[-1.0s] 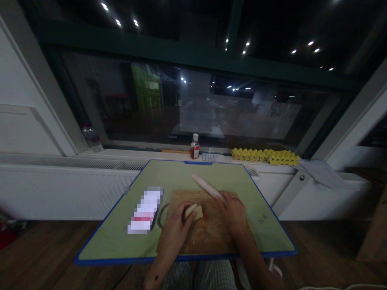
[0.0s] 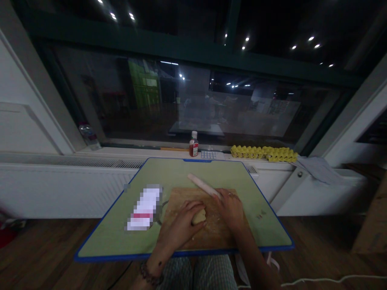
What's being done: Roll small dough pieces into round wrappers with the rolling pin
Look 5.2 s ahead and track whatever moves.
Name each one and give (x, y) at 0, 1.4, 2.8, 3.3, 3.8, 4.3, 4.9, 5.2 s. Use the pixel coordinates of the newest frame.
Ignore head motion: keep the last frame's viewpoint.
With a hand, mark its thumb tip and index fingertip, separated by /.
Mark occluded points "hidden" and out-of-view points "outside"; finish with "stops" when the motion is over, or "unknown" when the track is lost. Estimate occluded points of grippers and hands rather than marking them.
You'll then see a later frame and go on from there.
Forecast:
pale yellow dough piece: (198, 216) (198, 210) (197, 203) (200, 205) (200, 206) (196, 204) (200, 216) (200, 219)
left hand: (205, 223)/(208, 208) (205, 215)/(210, 217) (199, 203)/(195, 203) (199, 204)/(203, 200) (201, 205)/(204, 202) (195, 201)/(199, 196) (205, 225)/(208, 209) (204, 224)/(210, 213)

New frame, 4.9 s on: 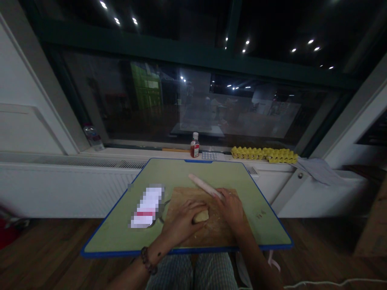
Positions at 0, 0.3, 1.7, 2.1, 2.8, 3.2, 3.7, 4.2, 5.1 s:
wooden rolling pin: (210, 190) (210, 190) (203, 207) (203, 212) (202, 202) (203, 206) (198, 210) (201, 205) (198, 196)
pale yellow dough piece: (201, 215) (202, 218) (198, 199) stops
left hand: (206, 224)/(209, 209) (206, 223)/(211, 212) (196, 197)/(197, 185) (193, 205)/(198, 192) (194, 192)/(192, 182) (198, 207)/(195, 193) (195, 221)/(192, 211) (206, 214)/(200, 202) (192, 187)/(192, 182)
right hand: (216, 195)/(216, 192) (216, 195)/(215, 192) (216, 203)/(208, 194) (215, 207)/(209, 197) (209, 189)/(204, 181) (205, 187)/(203, 180) (198, 184)/(197, 186) (207, 189)/(207, 191) (205, 186)/(201, 183)

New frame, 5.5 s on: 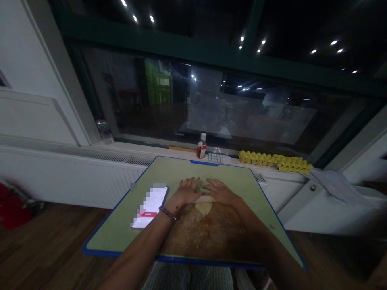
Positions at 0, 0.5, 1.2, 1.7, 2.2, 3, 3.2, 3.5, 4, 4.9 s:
wooden rolling pin: (204, 199) (204, 201) (202, 205) (202, 204) (202, 214) (202, 209) (203, 213) (203, 218) (199, 228) (203, 228)
pale yellow dough piece: (204, 206) (204, 206) (204, 206) (204, 206) (204, 206) (204, 206) (204, 206) (204, 206) (206, 214) (207, 213)
left hand: (201, 192)/(198, 179) (196, 187)/(196, 179) (197, 194)/(201, 181) (197, 192)/(199, 182) (201, 205)/(205, 192) (201, 200)/(205, 190) (203, 205)/(209, 194) (208, 224)/(212, 203) (200, 218)/(210, 205) (210, 216)/(213, 211)
right hand: (209, 193)/(203, 189) (211, 192)/(207, 185) (212, 199)/(206, 192) (210, 197)/(206, 189) (216, 209)/(210, 197) (214, 203)/(208, 193) (215, 207)/(209, 197) (212, 219)/(210, 202) (220, 231)/(215, 219) (224, 231)/(220, 221)

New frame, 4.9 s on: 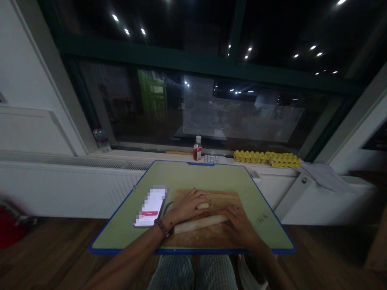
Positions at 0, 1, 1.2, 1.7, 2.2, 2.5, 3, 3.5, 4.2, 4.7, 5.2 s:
wooden rolling pin: (201, 223) (201, 224) (201, 224) (201, 224) (201, 223) (201, 223) (201, 224) (199, 210) (199, 208) stops
pale yellow dough piece: (203, 204) (199, 197) (200, 196) (203, 197) (205, 197) (205, 198) (205, 199) (203, 198) (203, 198) (204, 199) (206, 199)
left hand: (207, 211)/(210, 207) (200, 191)/(202, 193) (200, 193)/(202, 191) (203, 193)/(205, 193) (210, 195)/(208, 197) (210, 196)/(210, 199) (208, 195)/(210, 198) (207, 198)/(206, 199) (202, 194)/(204, 196) (204, 196)/(206, 197) (210, 200)/(210, 200)
right hand: (222, 224)/(217, 216) (223, 224)/(219, 215) (223, 224)/(218, 215) (223, 224)/(218, 215) (222, 224)/(218, 215) (222, 224)/(218, 215) (222, 225)/(218, 214) (214, 206)/(211, 196) (208, 197)/(206, 198) (209, 199)/(206, 199) (211, 195)/(206, 199)

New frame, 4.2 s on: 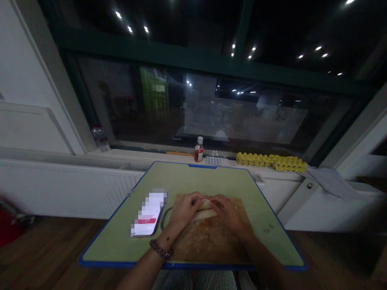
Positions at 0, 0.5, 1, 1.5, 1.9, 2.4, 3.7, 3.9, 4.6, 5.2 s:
wooden rolling pin: (201, 215) (203, 216) (203, 216) (204, 215) (203, 214) (204, 213) (201, 207) (201, 210) (202, 205) (203, 206)
pale yellow dough piece: (205, 204) (206, 205) (209, 205) (209, 205) (203, 202) (202, 201) (199, 216) stops
left hand: (205, 200)/(207, 202) (206, 203)/(209, 204) (213, 207)/(212, 206) (211, 202)/(213, 207) (201, 194)/(203, 200) (205, 200)/(203, 201) (192, 196)/(194, 192) (190, 201)/(193, 193) (196, 197)/(194, 186) (199, 193)/(196, 181)
right hand: (211, 203)/(208, 204) (211, 206)/(208, 206) (214, 202)/(208, 206) (216, 201)/(210, 206) (210, 219)/(209, 199) (212, 219)/(213, 211) (213, 203)/(208, 195) (214, 207)/(209, 195) (208, 198)/(209, 188) (205, 198)/(202, 189)

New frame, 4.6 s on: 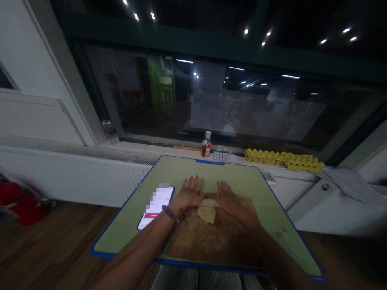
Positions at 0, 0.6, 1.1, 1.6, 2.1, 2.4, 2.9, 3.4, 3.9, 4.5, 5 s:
wooden rolling pin: (209, 202) (210, 203) (218, 209) (216, 207) (217, 206) (219, 210) (214, 208) (211, 215) (211, 210) (210, 218) (211, 205)
left hand: (203, 194)/(202, 182) (207, 189)/(203, 177) (204, 195)/(204, 183) (205, 196)/(203, 183) (205, 198)/(201, 182) (206, 189)/(200, 177) (204, 189)/(202, 181) (199, 195)/(202, 187) (200, 189)/(201, 178) (197, 198)/(202, 186) (198, 184)/(198, 174)
right hand: (216, 195)/(217, 185) (212, 195)/(209, 186) (212, 202)/(209, 193) (214, 204)/(208, 197) (232, 196)/(226, 190) (238, 192)/(232, 187) (227, 201)/(224, 189) (223, 215)/(218, 203) (226, 206)/(217, 196) (226, 215)/(217, 202) (220, 189)/(218, 183)

